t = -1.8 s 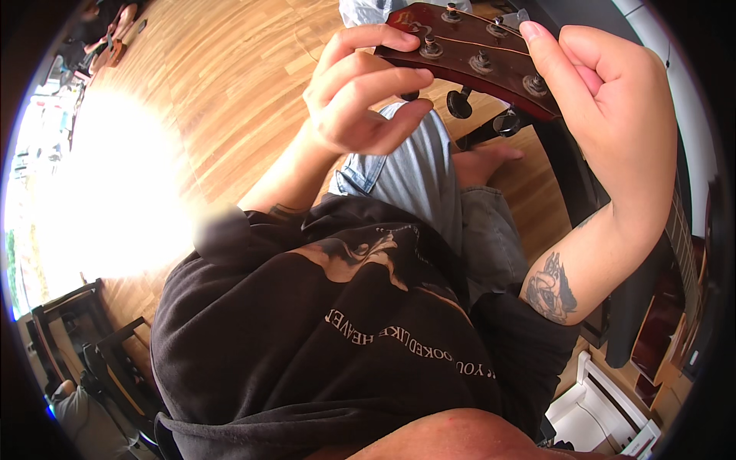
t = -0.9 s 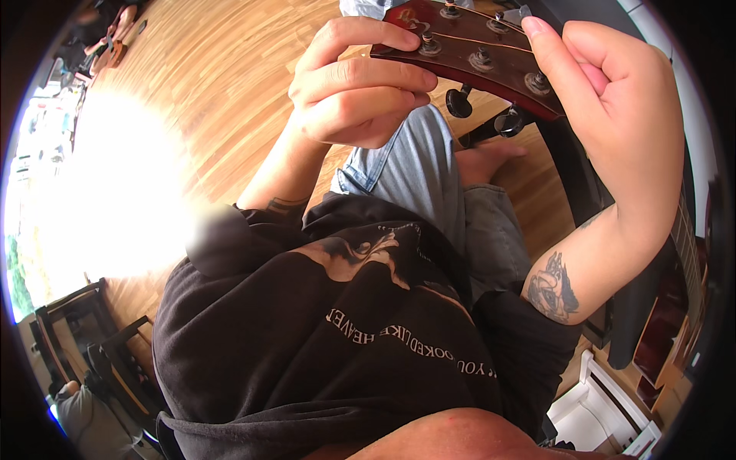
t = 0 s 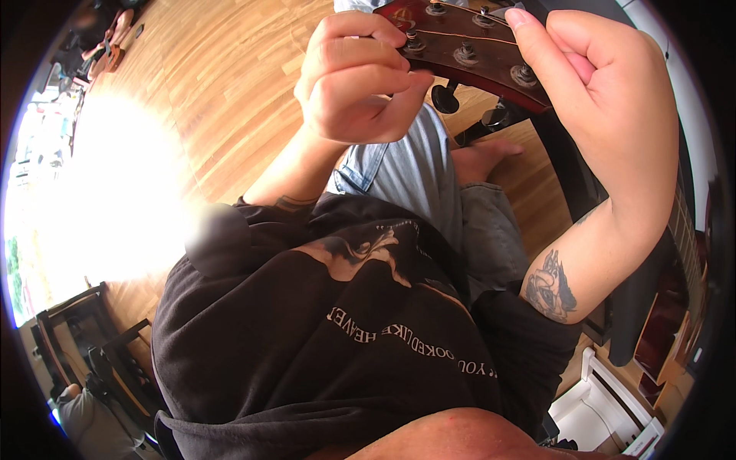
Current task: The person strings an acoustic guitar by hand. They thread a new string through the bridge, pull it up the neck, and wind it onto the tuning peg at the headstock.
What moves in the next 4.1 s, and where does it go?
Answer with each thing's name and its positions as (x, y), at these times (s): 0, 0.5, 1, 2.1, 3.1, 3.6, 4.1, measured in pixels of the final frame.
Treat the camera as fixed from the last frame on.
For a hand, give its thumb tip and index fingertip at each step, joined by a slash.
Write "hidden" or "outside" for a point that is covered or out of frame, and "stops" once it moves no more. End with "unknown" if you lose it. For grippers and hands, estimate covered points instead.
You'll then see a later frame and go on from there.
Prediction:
left hand: (409, 57)/(402, 63) (417, 87)/(403, 71) (406, 52)/(414, 80) (427, 62)/(391, 92) (444, 95)/(393, 82) (419, 68)/(417, 70) (436, 99)/(391, 74)

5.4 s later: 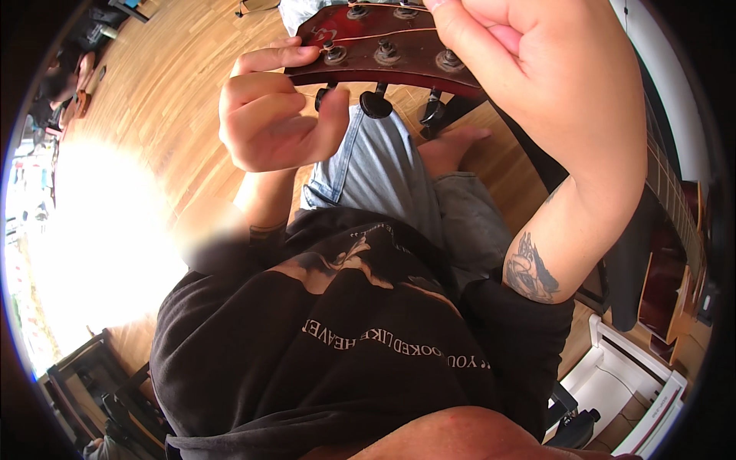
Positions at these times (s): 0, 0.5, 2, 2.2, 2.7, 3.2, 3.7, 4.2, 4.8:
black tuning peg: (324, 99) (334, 103) (338, 104) (337, 94) (330, 102) (336, 102) (328, 102) (336, 102) (341, 92)
bronze guitar string: (412, 30) (429, 35) (426, 35) (425, 35) (424, 33) (426, 34) (420, 34) (427, 33) (429, 36)
left hand: (339, 78)/(305, 105) (367, 82)/(323, 104) (356, 97)/(334, 101) (351, 84)/(353, 93) (339, 97)/(329, 82) (374, 97)/(327, 88) (352, 93)/(334, 91) (373, 96)/(321, 105) (355, 107)/(347, 89)
right hand: outside/(493, 49) (461, 25)/(508, 68) (460, 25)/(518, 67) (458, 27)/(520, 70) (459, 23)/(523, 63) (457, 21)/(526, 63) (455, 16)/(528, 59) (455, 14)/(531, 56) (455, 11)/(538, 54)

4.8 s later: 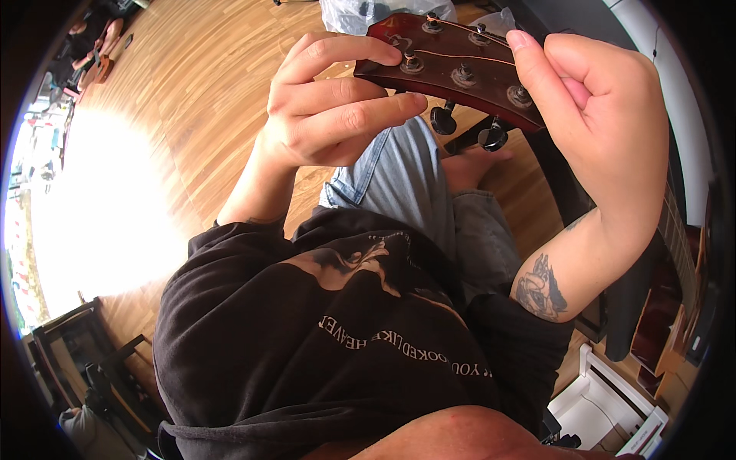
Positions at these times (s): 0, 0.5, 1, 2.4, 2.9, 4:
black tuning peg: (399, 97) (391, 102) (383, 107) hidden (390, 107) (402, 99)
left hand: (402, 113)/(401, 95) (419, 129)/(396, 92) (400, 78)/(362, 116) (414, 102)/(408, 95) (404, 85)/(367, 120) (287, 401)/(126, 354)
right hand: (516, 42)/(580, 94) (512, 42)/(578, 91) (510, 39)/(575, 91) (511, 42)/(580, 92) (509, 39)/(578, 93) (510, 54)/(566, 103)

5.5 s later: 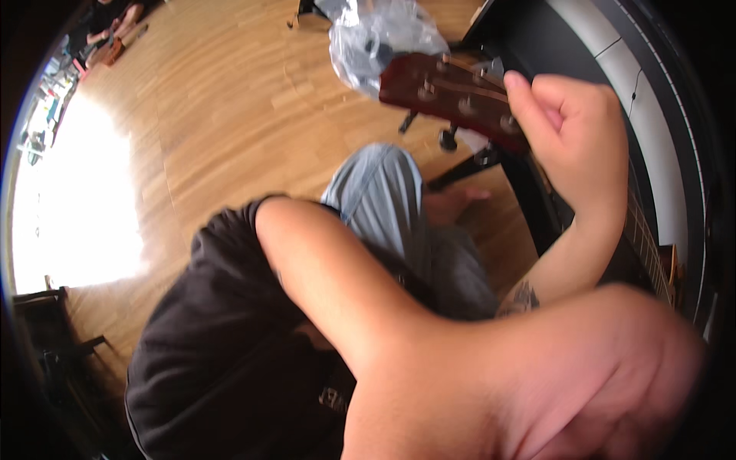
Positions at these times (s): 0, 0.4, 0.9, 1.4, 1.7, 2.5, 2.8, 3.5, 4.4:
black tuning peg: (406, 123) (406, 123) (406, 123) (406, 123) (406, 134) (407, 165) (409, 161) hidden (419, 160)
bronze guitar string: (488, 92) (482, 74) (480, 86) (487, 118) (501, 122) (499, 113) (498, 111) (497, 113) (492, 116)
left hand: (554, 423)/(594, 400) (559, 455)/(592, 437) outside/(566, 453) (425, 175)/(420, 164) (421, 164)/(429, 155) (420, 140)/(399, 153) (431, 152)/(403, 154) (420, 130)/(433, 119) (429, 152)/(410, 137)
right hand: (508, 74)/(547, 114) (506, 61)/(544, 103) (507, 70)/(550, 120) (514, 98)/(564, 145) (528, 104)/(577, 151) (524, 95)/(570, 139) (523, 93)/(573, 139) (522, 94)/(569, 141) (519, 96)/(558, 142)

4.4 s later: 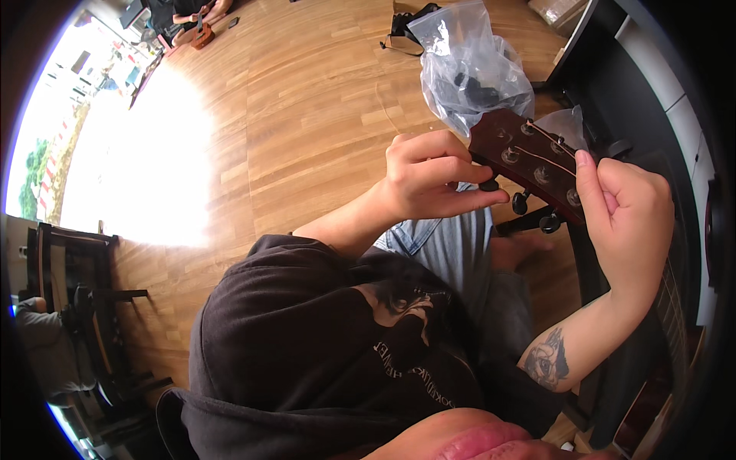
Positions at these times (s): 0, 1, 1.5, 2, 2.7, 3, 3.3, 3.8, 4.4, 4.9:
black tuning peg: (489, 184) (484, 175) (489, 176) (488, 175) (486, 173) (489, 173) (488, 174) (486, 177) (484, 180) (475, 172)
bronze guitar string: (558, 166) (558, 159) (560, 158) (554, 158) (560, 159) (560, 160) (561, 161) (559, 159) (560, 159) (552, 151)
left hand: (499, 188)/(485, 172) (507, 168)/(478, 176) (500, 177)/(469, 173) (485, 183)/(476, 172) (483, 168)/(496, 178) (507, 173)/(487, 169) (490, 163)/(496, 161) (504, 166)/(476, 176) (500, 186)/(495, 162) (475, 139)/(465, 130)
right hand: (583, 151)/(610, 199) (584, 148)/(612, 192) (585, 144)/(609, 191) (578, 142)/(609, 192) (583, 141)/(617, 194) (583, 145)/(618, 196) (583, 146)/(617, 195) (580, 147)/(616, 194) (576, 145)/(610, 193) (581, 152)/(587, 169)

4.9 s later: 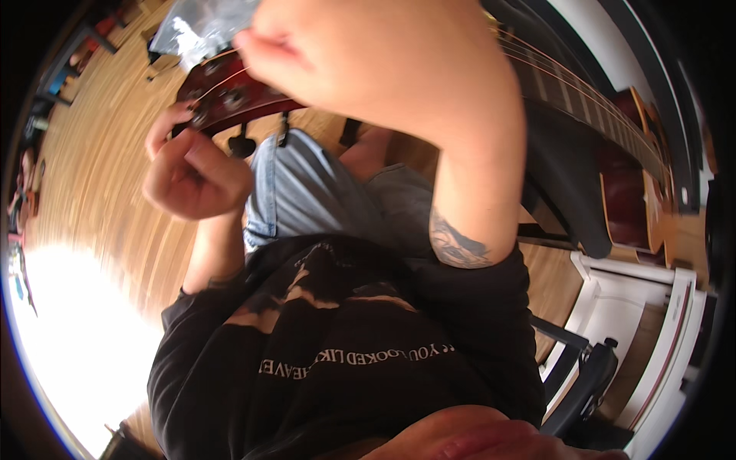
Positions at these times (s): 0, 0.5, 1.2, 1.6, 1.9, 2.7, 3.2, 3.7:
black tuning peg: (210, 159) (202, 158) (211, 154) (217, 152) (221, 150) (221, 148) (225, 150) (228, 152)
bronze guitar string: (232, 76) (231, 79) (258, 71) (262, 66) (258, 67) (265, 68) (264, 66) (268, 61)
left hand: (191, 130)/(169, 138) (202, 128)/(188, 140) (245, 131)/(227, 139) (218, 112)/(209, 165) (247, 137)/(212, 158) (224, 128)/(203, 169) (219, 133)/(234, 126) (264, 154)/(220, 133)
right hand: (266, 40)/(300, 43) (293, 25)/(321, 34) (266, 35)/(357, 35) (269, 27)/(356, 29) (267, 32)/(354, 31) (272, 29)/(350, 33) (271, 30)/(356, 32) (273, 33)/(356, 35)

